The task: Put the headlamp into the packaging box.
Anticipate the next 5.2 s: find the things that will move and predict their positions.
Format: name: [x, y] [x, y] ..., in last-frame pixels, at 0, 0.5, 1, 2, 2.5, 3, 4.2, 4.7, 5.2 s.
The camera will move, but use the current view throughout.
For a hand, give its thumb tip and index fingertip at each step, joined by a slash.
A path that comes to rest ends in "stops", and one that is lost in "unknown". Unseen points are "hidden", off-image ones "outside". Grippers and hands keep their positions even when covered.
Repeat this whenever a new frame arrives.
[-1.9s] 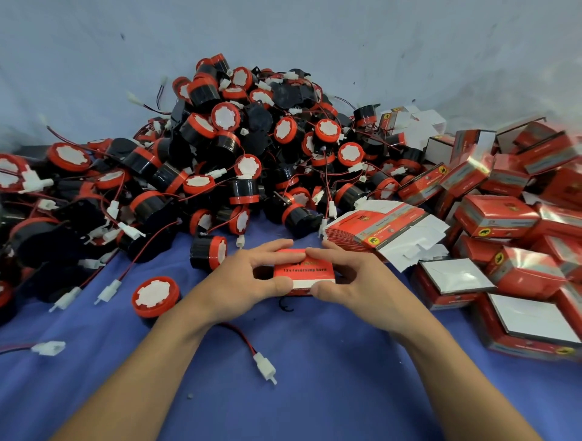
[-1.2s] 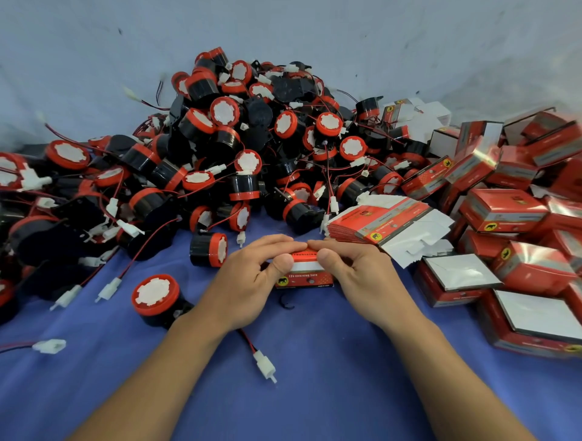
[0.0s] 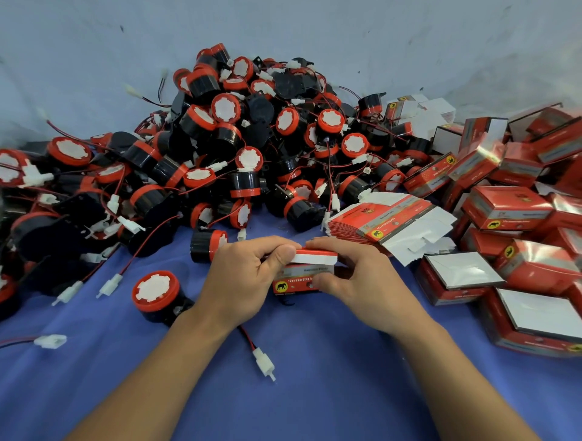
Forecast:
red packaging box: [305, 272] [306, 271] [306, 274] [306, 273] [306, 273] [316, 264] [317, 264] [315, 264] [311, 260]
left hand: [291, 243]/[299, 242] [291, 249]/[299, 240] [288, 265]/[296, 252] [292, 262]/[301, 253] [291, 277]/[302, 261] [297, 280]/[309, 254] [300, 275]/[311, 255] [306, 260]/[314, 233] [309, 286]/[305, 239]
right hand: [315, 279]/[306, 245] [318, 262]/[310, 240] [316, 276]/[306, 244] [320, 270]/[315, 242] [316, 272]/[310, 244] [328, 259]/[320, 232] [312, 280]/[323, 225] [320, 263]/[326, 224] [321, 290]/[316, 245]

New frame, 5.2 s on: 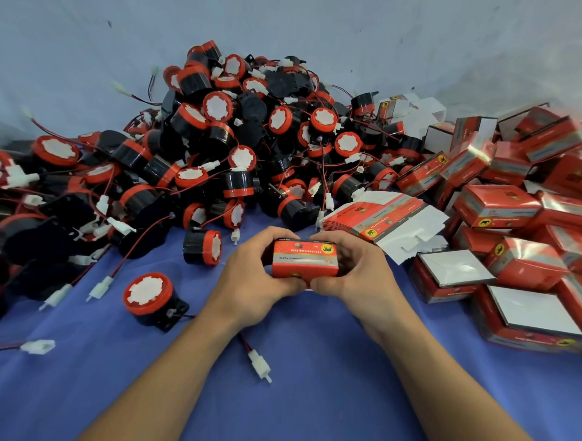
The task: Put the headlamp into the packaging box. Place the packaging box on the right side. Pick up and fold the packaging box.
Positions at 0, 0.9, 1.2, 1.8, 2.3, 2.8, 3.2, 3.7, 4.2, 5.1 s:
red packaging box: [306, 260] [307, 263] [299, 249] [323, 254] [581, 104] outside outside outside outside hidden
red packaging box with white flaps: [387, 221] [387, 221] [387, 221] [387, 221] [387, 221] [375, 215] [373, 220] [348, 144] [327, 205] [287, 248]
left hand: [303, 286]/[299, 239] [316, 274]/[314, 229] [276, 256]/[295, 213] [309, 284]/[318, 235] [435, 179]/[436, 165] [405, 259]/[404, 224] [379, 258]/[420, 246] [308, 161]/[307, 126] [318, 232]/[318, 195] [260, 256]/[289, 231]
right hand: [316, 289]/[310, 245] [318, 272]/[314, 240] [313, 265]/[295, 230] [313, 286]/[312, 235] [550, 112]/[496, 144] [422, 238]/[413, 218] [439, 248]/[433, 206] [416, 241]/[419, 215] [317, 219]/[324, 183] [277, 278]/[288, 258]

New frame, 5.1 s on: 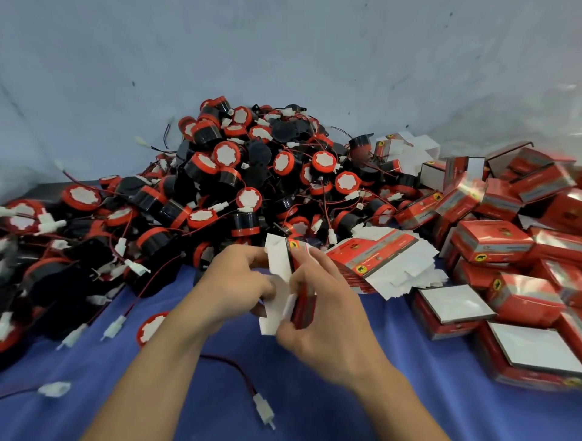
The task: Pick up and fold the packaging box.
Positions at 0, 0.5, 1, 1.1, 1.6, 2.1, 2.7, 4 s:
red packaging box with white flaps: [291, 286] [304, 280] [304, 274] [304, 275] [294, 284] [300, 290] [295, 289] [305, 280]
left hand: [265, 295]/[293, 270] [285, 283]/[297, 260] [298, 273]/[298, 246] [296, 274]/[296, 246] [283, 285]/[286, 249] [277, 281]/[270, 231] [286, 269]/[244, 220] [282, 263]/[301, 259]
right hand: [281, 318]/[292, 298] [324, 272]/[325, 272] [327, 261]/[320, 261] [328, 263]/[319, 260] [310, 285]/[311, 269] [304, 294]/[308, 279] [302, 299]/[295, 280] [329, 258]/[310, 251]

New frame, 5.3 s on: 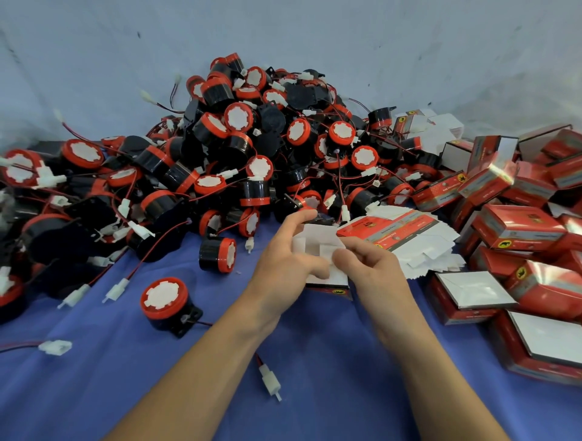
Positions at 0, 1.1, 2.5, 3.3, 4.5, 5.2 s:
red packaging box with white flaps: [323, 261] [318, 276] [322, 276] [325, 277] [312, 263] [311, 259]
left hand: [325, 273]/[328, 217] [314, 272]/[321, 263] [311, 257]/[321, 240] [310, 254]/[322, 238] [306, 234]/[311, 222] [285, 270]/[308, 226]
right hand: [336, 253]/[317, 241] [328, 276]/[314, 258] [323, 261]/[320, 252] [336, 256]/[324, 247] [321, 291]/[313, 262] [296, 283]/[305, 275]

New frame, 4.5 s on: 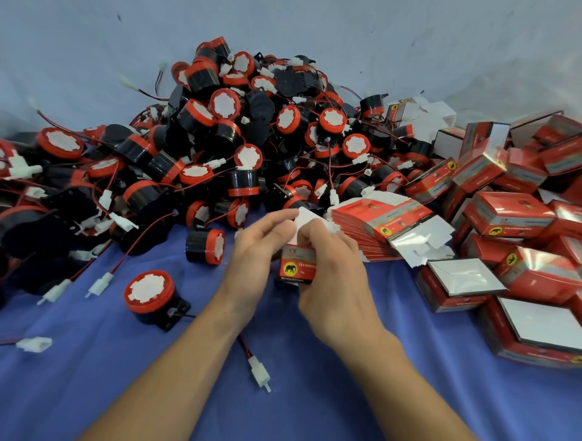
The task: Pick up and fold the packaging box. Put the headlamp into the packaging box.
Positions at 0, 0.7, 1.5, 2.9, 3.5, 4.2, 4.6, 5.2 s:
red packaging box with white flaps: [302, 253] [301, 249] [308, 257] [309, 259] [309, 258] [293, 248] [291, 248] [293, 259]
black and red round headlamp: [302, 210] [302, 210] [302, 210] [302, 210] [302, 210] [302, 210] [304, 202] [300, 222]
left hand: [295, 223]/[301, 211] [275, 260]/[298, 215] [292, 254]/[310, 252] [292, 277]/[317, 244] [287, 265]/[311, 251] [259, 258]/[278, 228] [258, 259]/[275, 232] [270, 255]/[279, 258]
right hand: [312, 281]/[302, 252] [285, 273]/[295, 266] [322, 262]/[321, 276] [325, 255]/[324, 264] [319, 268]/[320, 288] [334, 208]/[315, 210] [303, 221]/[296, 196] [308, 251]/[292, 197]

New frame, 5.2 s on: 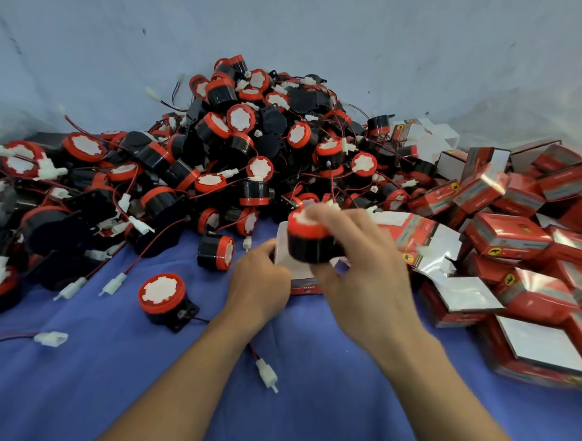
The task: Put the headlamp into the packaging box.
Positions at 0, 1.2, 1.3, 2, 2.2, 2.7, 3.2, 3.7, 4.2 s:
red packaging box with white flaps: [299, 269] [309, 258] [307, 260] [307, 263] [305, 261] [308, 264] [309, 265] [310, 267] [313, 269]
black and red round headlamp: [312, 235] [295, 266] [297, 264] [296, 266] [295, 265] [297, 268] [298, 267] stops
left hand: [276, 264]/[286, 267] [310, 265]/[309, 233] [312, 271]/[310, 233] [306, 279]/[316, 240] [302, 280]/[314, 237] [311, 282]/[314, 243] [311, 278]/[316, 240] [312, 280]/[314, 247] [313, 287]/[317, 250]
right hand: [317, 263]/[305, 212] [323, 275]/[297, 263] [326, 272]/[309, 259] [324, 274]/[308, 263] [332, 304]/[322, 297] [330, 285]/[319, 281] [328, 278]/[317, 291] [323, 273]/[329, 234] [331, 261]/[326, 259]

